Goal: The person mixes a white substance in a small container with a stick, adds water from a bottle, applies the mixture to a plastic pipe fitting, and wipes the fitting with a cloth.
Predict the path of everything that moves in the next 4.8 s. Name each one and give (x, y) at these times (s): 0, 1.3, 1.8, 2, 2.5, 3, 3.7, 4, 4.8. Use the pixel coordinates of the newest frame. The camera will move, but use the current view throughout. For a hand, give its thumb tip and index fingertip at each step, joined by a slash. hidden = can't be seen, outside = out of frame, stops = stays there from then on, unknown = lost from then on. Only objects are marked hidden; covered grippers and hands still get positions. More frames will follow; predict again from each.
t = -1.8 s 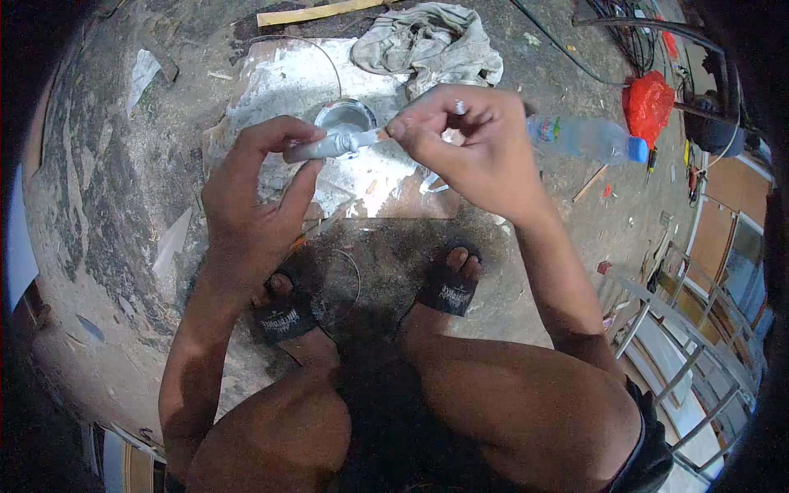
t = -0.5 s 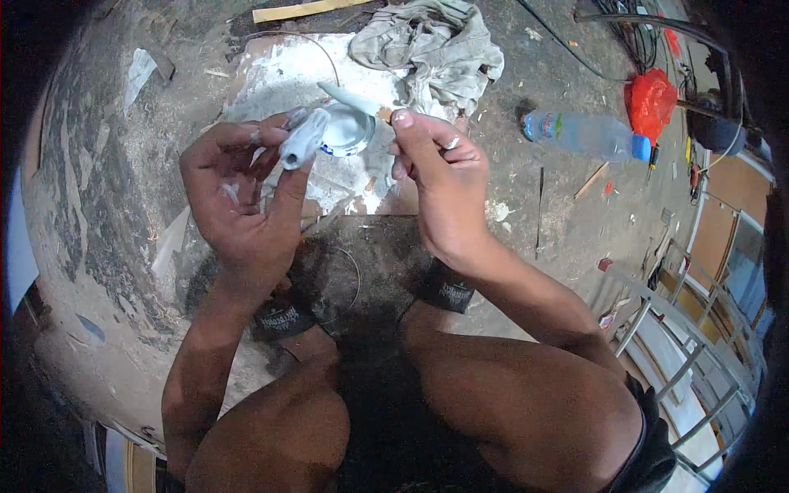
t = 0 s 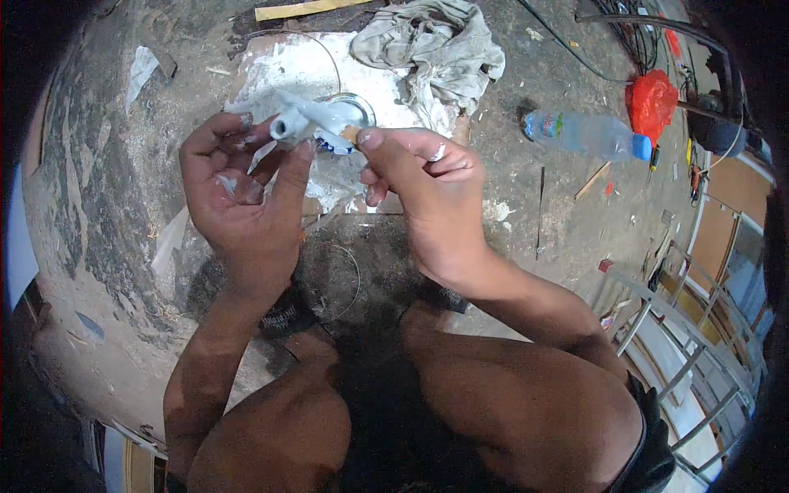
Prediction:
small white-coated plastic bottle: (293, 124) (302, 119) (290, 119) (293, 131) (300, 152) (304, 151) (322, 152) stops
white-coated wooden stick: (320, 117) (326, 94) (298, 107) (351, 87) (352, 120) (361, 114) (376, 137) (377, 139) (371, 115)
left hand: (300, 146)/(240, 116) (313, 132)/(269, 113) (314, 146)/(262, 109) (307, 153)/(250, 116) (297, 173)/(256, 141) (299, 170)/(260, 137) (323, 166)/(283, 126) (322, 165)/(282, 125) (320, 161)/(290, 116)
right hand: (371, 138)/(357, 148) (360, 136)/(354, 154) (349, 138)/(350, 161) (399, 122)/(394, 134) (373, 127)/(383, 125) (405, 112)/(400, 112) (465, 126)/(465, 132) (461, 129)/(462, 138) (429, 116)/(435, 122)

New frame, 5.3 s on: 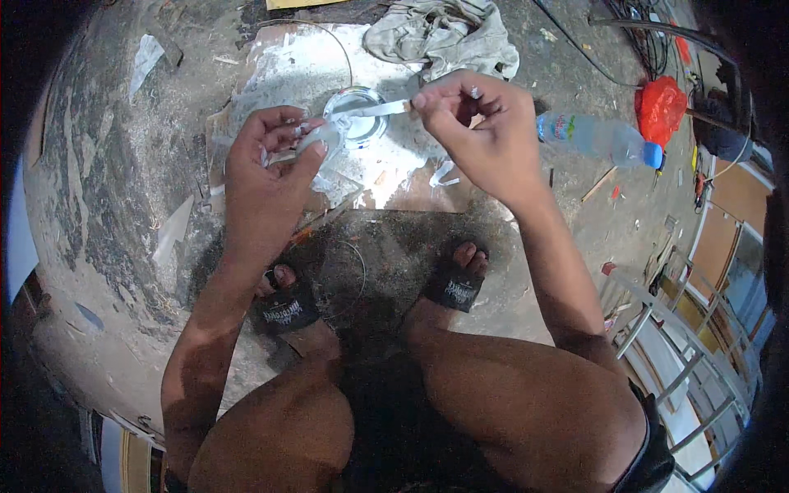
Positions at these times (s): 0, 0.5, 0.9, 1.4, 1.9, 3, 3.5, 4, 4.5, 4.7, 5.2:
small white-coated plastic bottle: (323, 139) (321, 131) (299, 117) (300, 138) (305, 157) (324, 143) stops
white-coated wooden stick: (377, 110) (364, 116) (383, 100) (368, 106) hidden (385, 129) (392, 131) (388, 137) stops
left hand: (321, 147)/(303, 118) (318, 144)/(306, 107) (288, 133)/(274, 99) (297, 147)/(243, 109) (306, 172)/(242, 137) (323, 153)/(258, 105) (326, 154)/(258, 103) (329, 155)/(263, 105) stops
right hand: (433, 109)/(427, 109) (395, 111)/(399, 111) (433, 94)/(430, 96) (387, 114)/(391, 102) (388, 124)/(388, 125) (467, 129)/(476, 135) (477, 136)/(485, 139) (481, 141)/(492, 152) (475, 146)/(487, 150) (471, 138)/(480, 147) (470, 146)/(481, 149)

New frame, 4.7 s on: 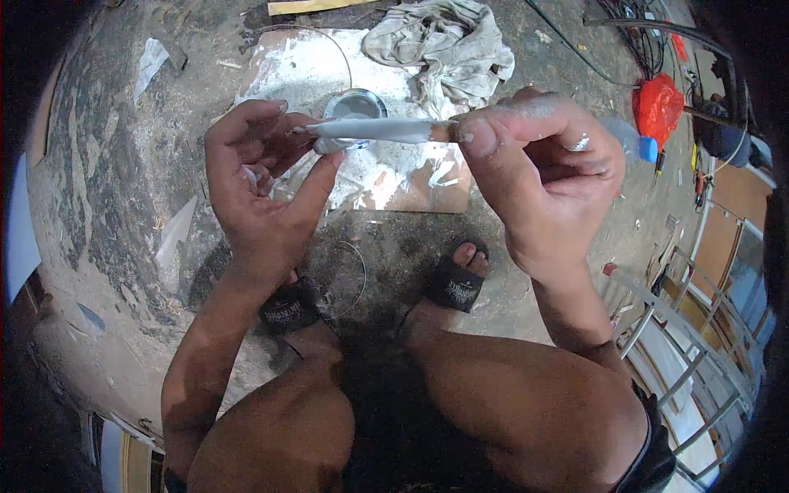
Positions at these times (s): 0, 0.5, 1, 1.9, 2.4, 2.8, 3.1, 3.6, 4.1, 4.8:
small white-coated plastic bottle: (329, 145) (330, 143) (330, 138) (303, 112) (308, 125) (309, 129) (320, 123) (318, 133) (321, 133) (311, 133)
white-coated wooden stick: (385, 129) (387, 129) (383, 122) (373, 133) (361, 122) (354, 117) (391, 99) (376, 114) stops
left hand: (334, 155)/(276, 105) (334, 155)/(275, 104) (334, 152)/(276, 101) (283, 136)/(271, 98) (298, 140)/(265, 98) (301, 144)/(263, 100) (312, 140)/(272, 96) (319, 146)/(278, 97) (323, 145)/(279, 97) (305, 148)/(287, 98)
right hand: (466, 129)/(475, 138) (465, 137)/(476, 140) (454, 132)/(463, 134) (413, 139)/(425, 141) (383, 118)/(387, 117) (381, 117)/(383, 121) (449, 101)/(450, 103) (450, 117)/(459, 125) (448, 120)/(461, 128) (403, 130)/(414, 129)

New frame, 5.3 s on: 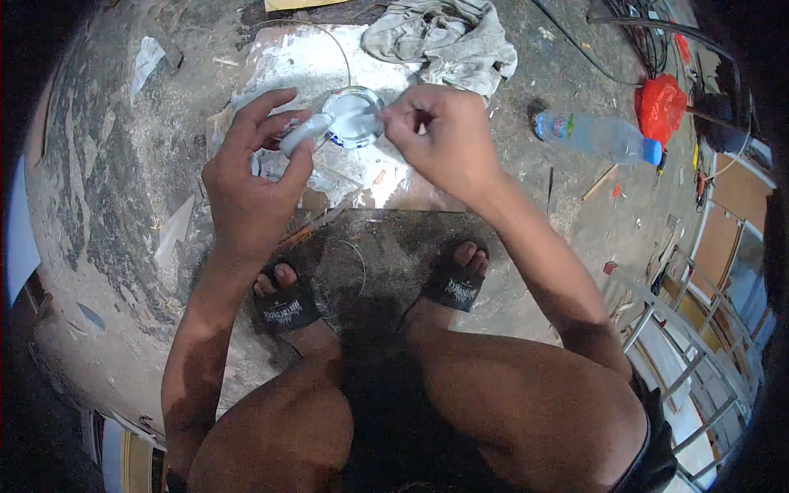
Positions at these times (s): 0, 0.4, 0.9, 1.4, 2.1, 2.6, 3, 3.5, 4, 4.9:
small white-coated plastic bottle: (306, 133) (313, 130) (314, 118) (340, 128) (300, 121) (284, 125) (278, 126) (268, 125) (263, 125) (262, 122)
white-coated wooden stick: (366, 118) (382, 120) (368, 126) (374, 112) (376, 137) (401, 158) hidden hidden hidden hidden
clear water bottle with blue cap: (597, 137) (597, 137) (597, 137) (597, 137) (597, 137) (597, 137) (597, 137) (545, 89) (546, 105) (554, 115)
left hand: (304, 145)/(290, 94) (314, 139)/(302, 90) (316, 127)/(303, 77) (340, 137)/(332, 109) (292, 133)/(263, 102) (275, 140)/(243, 117) (270, 144)/(241, 122) (258, 138)/(225, 114) (252, 139)/(219, 117) (255, 135)/(222, 111)
right hand: (391, 122)/(402, 129) (415, 125)/(416, 133) (406, 137)/(403, 146) (400, 114)/(399, 131) (405, 151)/(407, 165) (427, 169)/(426, 176) (545, 148)/(566, 165) (546, 117)/(559, 85) (563, 134)/(563, 103) (569, 144)/(569, 114)

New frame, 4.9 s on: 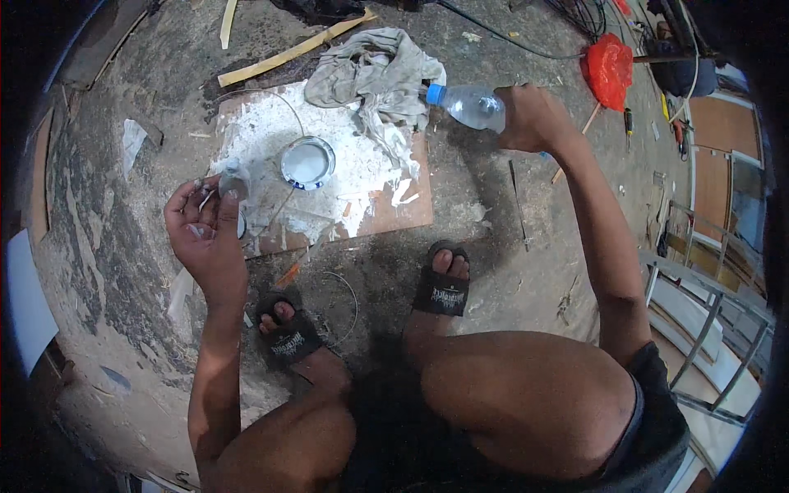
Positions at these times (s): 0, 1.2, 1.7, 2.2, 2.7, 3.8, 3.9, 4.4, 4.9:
small white-coated plastic bottle: (233, 184) hidden (221, 180) (236, 165) (290, 91) (336, 37) (335, 34) (334, 26) (345, 25)
clear water bottle with blue cap: (486, 111) (485, 111) (542, 86) stops
grey-white cloth rag: (376, 80) (376, 80) (376, 80) (376, 80) (373, 77) (362, 28) (361, 26) (358, 31) (368, 35)
right hand: (510, 132)/(504, 105) (508, 131)/(503, 102) (518, 83)/(534, 79) (500, 109)/(523, 106) (408, 64)/(416, 60) (363, 39)/(367, 14) (363, 38)/(368, 11) (364, 44)/(365, 14) (364, 41)/(369, 21)

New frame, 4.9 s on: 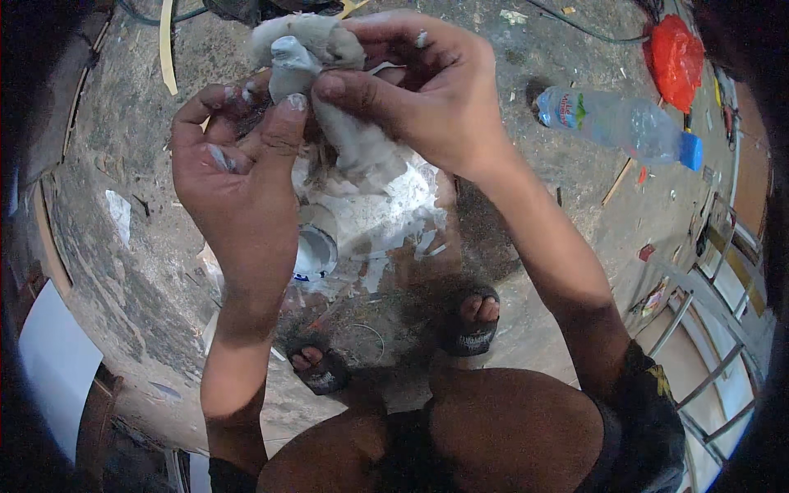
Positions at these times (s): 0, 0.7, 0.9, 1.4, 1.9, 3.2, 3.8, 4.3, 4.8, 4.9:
small white-coated plastic bottle: (293, 69) (283, 69) (290, 72) (304, 79) (320, 90) (286, 68) (293, 127) (387, 217) (416, 194) (405, 183)
grey-white cloth rag: (339, 78) (336, 75) (329, 79) (355, 80) (357, 71) (337, 75) (474, 65) (598, 152) (548, 151) (506, 156)
left hand: (292, 105)/(239, 87) (281, 101)/(238, 95) (295, 106)/(253, 99) (302, 113)/(251, 103) (317, 123)/(260, 96) (288, 100)/(247, 92) (298, 151)/(202, 94) (356, 223)/(206, 237) (377, 210)/(243, 167) (369, 200)/(225, 121)
right hand: (332, 98)/(337, 46) (351, 101)/(352, 14) (339, 123)/(338, 34) (355, 87)/(365, 36) (363, 91)/(364, 20) (344, 90)/outside (484, 91)/outside (536, 148)/(568, 17) (551, 209)/(569, 83) (550, 219)/(544, 93)

